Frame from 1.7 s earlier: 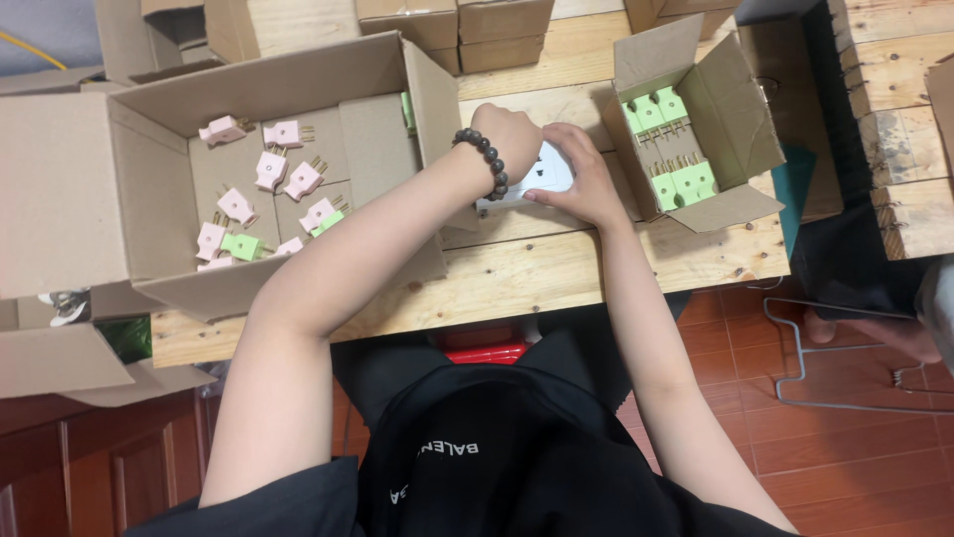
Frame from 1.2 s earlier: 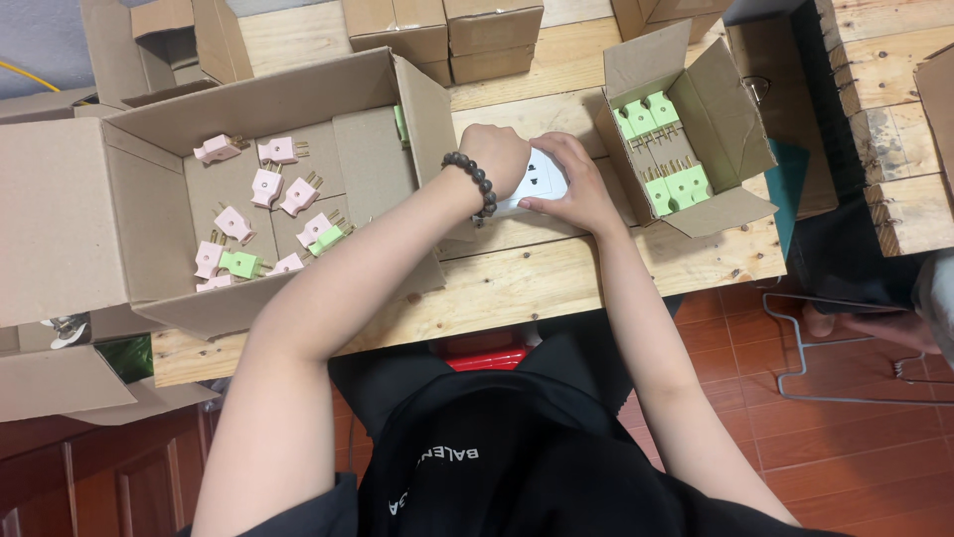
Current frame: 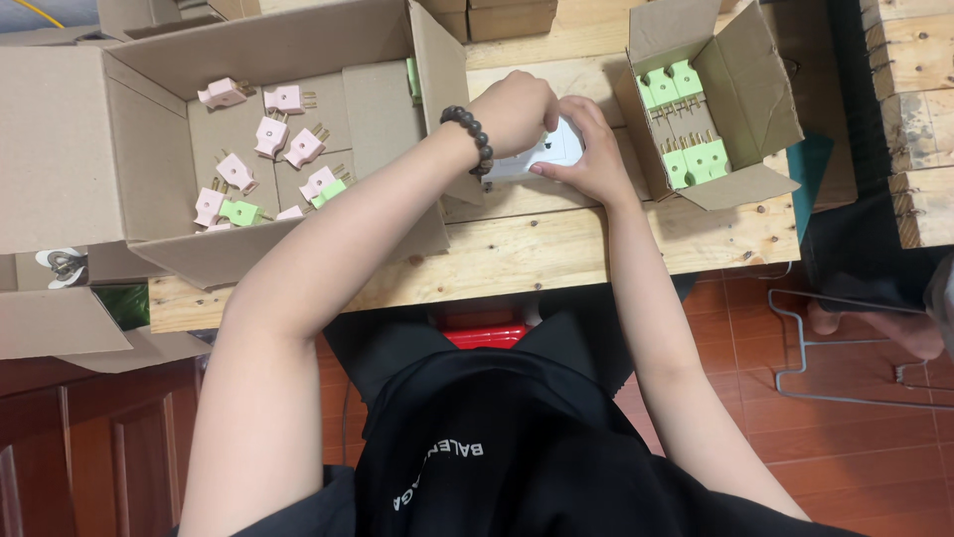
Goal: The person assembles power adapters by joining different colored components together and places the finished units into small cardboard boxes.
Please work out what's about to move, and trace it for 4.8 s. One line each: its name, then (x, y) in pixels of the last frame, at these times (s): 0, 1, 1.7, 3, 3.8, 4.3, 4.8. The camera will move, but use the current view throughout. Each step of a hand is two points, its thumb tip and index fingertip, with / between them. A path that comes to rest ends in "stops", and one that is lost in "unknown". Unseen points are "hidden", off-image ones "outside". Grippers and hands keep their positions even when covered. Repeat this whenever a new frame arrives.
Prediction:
green two-pin plug: (543, 137) (552, 129) (563, 88) (720, 150) stops
left hand: (524, 122)/(549, 131) (543, 147)/(550, 127) (569, 117)/(557, 83) (718, 141)/(713, 121) (348, 337)/(360, 345) (341, 323)/(358, 325) (367, 385)/(388, 375)
right hand: (529, 169)/(544, 116) (529, 169)/(546, 111) (532, 166)/(554, 107) (548, 150)/(547, 103) (534, 170)/(549, 107) stops

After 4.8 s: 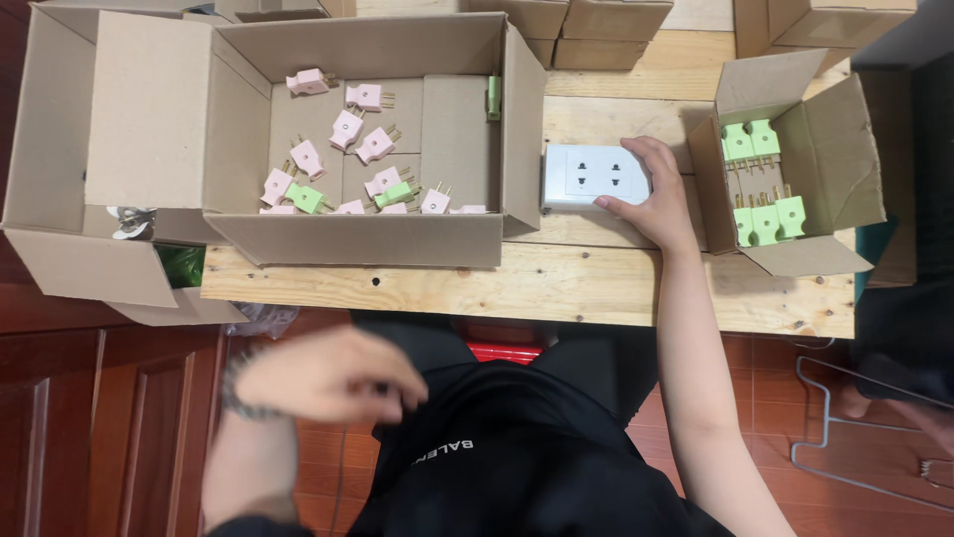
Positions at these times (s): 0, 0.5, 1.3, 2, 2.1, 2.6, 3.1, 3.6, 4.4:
green two-pin plug: (493, 95) (491, 103) (551, 103) (685, 151) (690, 136) (675, 139) (685, 131) (685, 118) (664, 107)
left hand: (405, 394)/(426, 388) (492, 134)/(487, 93) (533, 131)/(543, 73) (659, 135)/(698, 80) (655, 127)/(690, 68) (652, 127)/(690, 80) (649, 125)/(691, 75) (642, 143)/(659, 70) (662, 133)/(672, 54)
right hand: (592, 204)/(619, 147) (595, 199)/(617, 145) (588, 210)/(642, 131) (675, 190)/(711, 144) (684, 175)/(716, 127) (665, 164)/(695, 113) (660, 171)/(727, 107) (686, 163)/(722, 92) (654, 136)/(684, 66)

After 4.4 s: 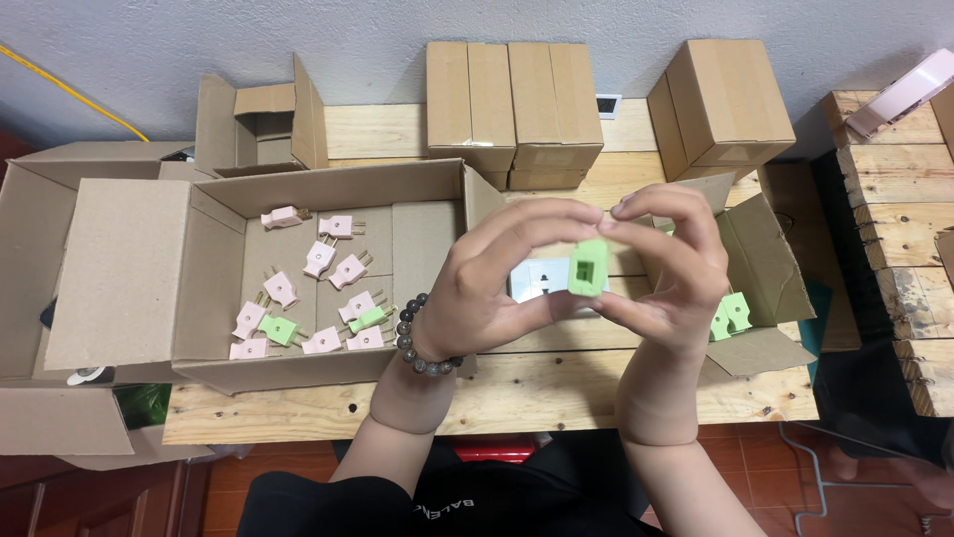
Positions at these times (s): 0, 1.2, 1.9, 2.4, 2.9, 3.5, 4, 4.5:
green two-pin plug: (589, 267) (607, 268) (597, 265) (585, 267) (612, 269) (617, 262) (607, 259) (604, 270)
left hand: (588, 295)/(586, 237) (585, 276)/(601, 230) (587, 296)/(587, 239) (588, 291)/(593, 239) (582, 299)/(591, 237) (584, 288)/(593, 241) (582, 273)/(591, 218) (595, 287)/(612, 228)
right hand: (586, 285)/(601, 228) (599, 291)/(628, 260) (604, 273)/(612, 233) (586, 273)/(600, 223) (606, 297)/(633, 254) (621, 265)/(627, 222) (613, 291)/(638, 240) (576, 314)/(625, 268)

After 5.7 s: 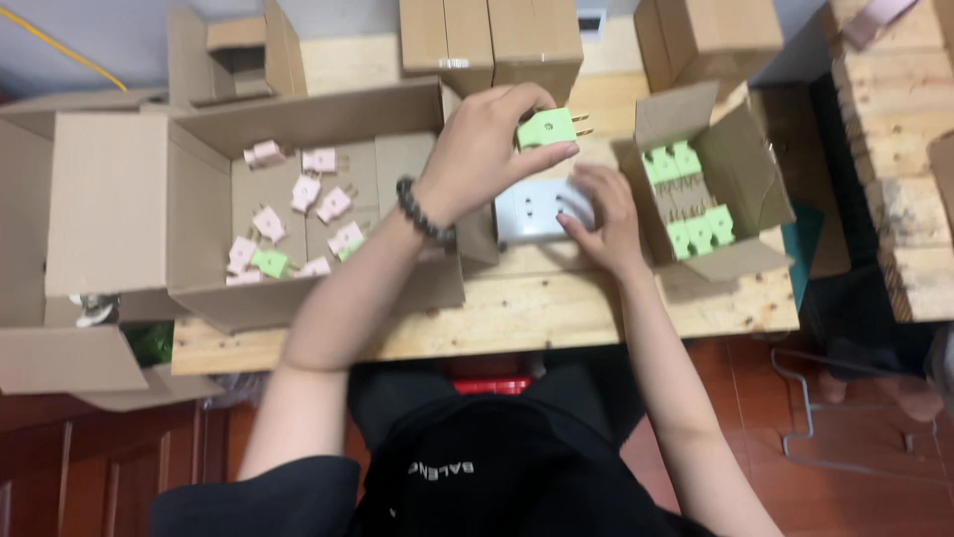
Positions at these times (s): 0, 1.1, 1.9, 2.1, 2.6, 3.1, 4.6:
green two-pin plug: (547, 128) hidden (559, 189) (544, 188) hidden hidden (657, 141)
left hand: (575, 149)/(554, 111) (577, 188)/(574, 195) (542, 195)/(557, 183) (528, 185)/(551, 192) (527, 196)/(532, 203) (552, 190)/(552, 192) (627, 165)/(653, 138)

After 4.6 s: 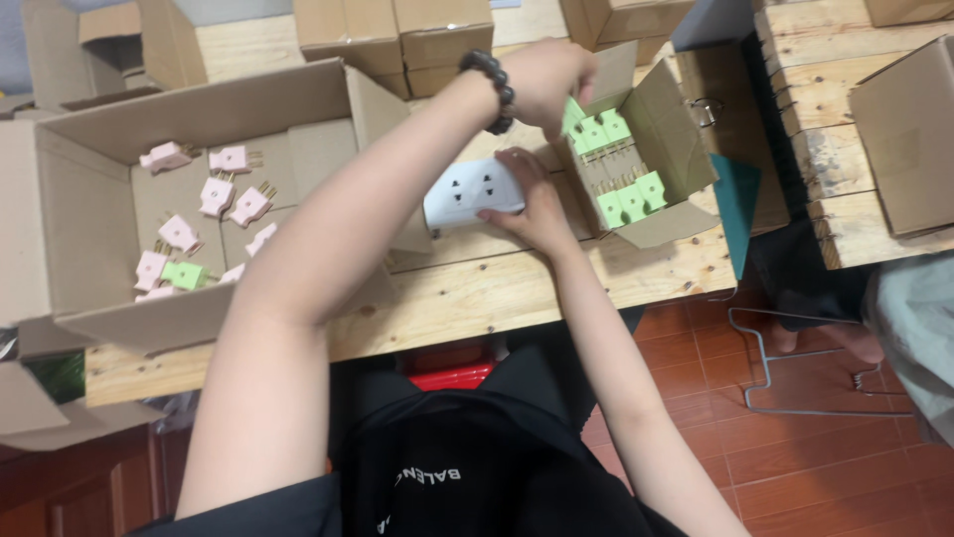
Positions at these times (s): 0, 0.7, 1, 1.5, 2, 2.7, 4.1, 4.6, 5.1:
green two-pin plug: (574, 116) hidden hidden hidden (604, 127) stops
green two-pin plug: (276, 246) (276, 246) (276, 246) (276, 246) (276, 246) (277, 247) (420, 171) (461, 162) (481, 169)
left hand: (546, 144)/(570, 114) (586, 132)/(593, 133) (599, 127)/(592, 137) (597, 133)/(592, 141) (377, 86)/(382, 95) (285, 259)/(281, 234) (416, 189)/(426, 141) (443, 167)/(450, 116) (448, 186)/(451, 139)
right hand: (481, 214)/(496, 160) (487, 212)/(506, 174) (489, 216)/(508, 178) (493, 211)/(507, 170) (480, 219)/(495, 160) (474, 213)/(486, 160) (462, 231)/(501, 125) (463, 210)/(482, 162) (475, 228)/(521, 150)

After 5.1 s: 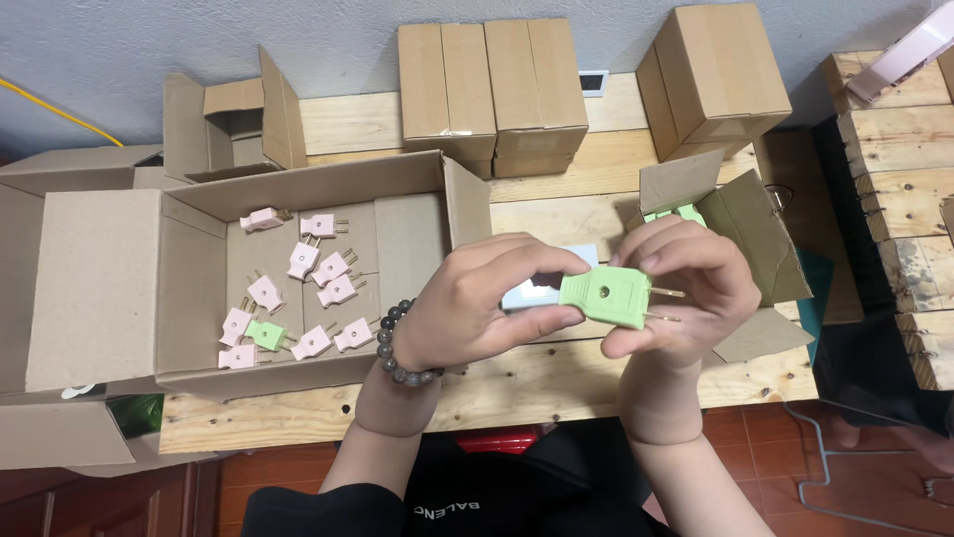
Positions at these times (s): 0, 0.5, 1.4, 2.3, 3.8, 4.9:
green two-pin plug: (607, 294) (586, 286) (583, 288) (577, 272) (562, 279) hidden
left hand: (577, 312)/(585, 268) (564, 279)/(590, 245) (576, 316)/(576, 256) (566, 306)/(554, 232) (582, 313)/(569, 245) (565, 263)/(561, 252)
right hand: (587, 344)/(640, 271) (555, 316)/(591, 270) (579, 305)/(589, 231) (589, 293)/(607, 245) (557, 290)/(570, 246) (548, 301)/(578, 239)

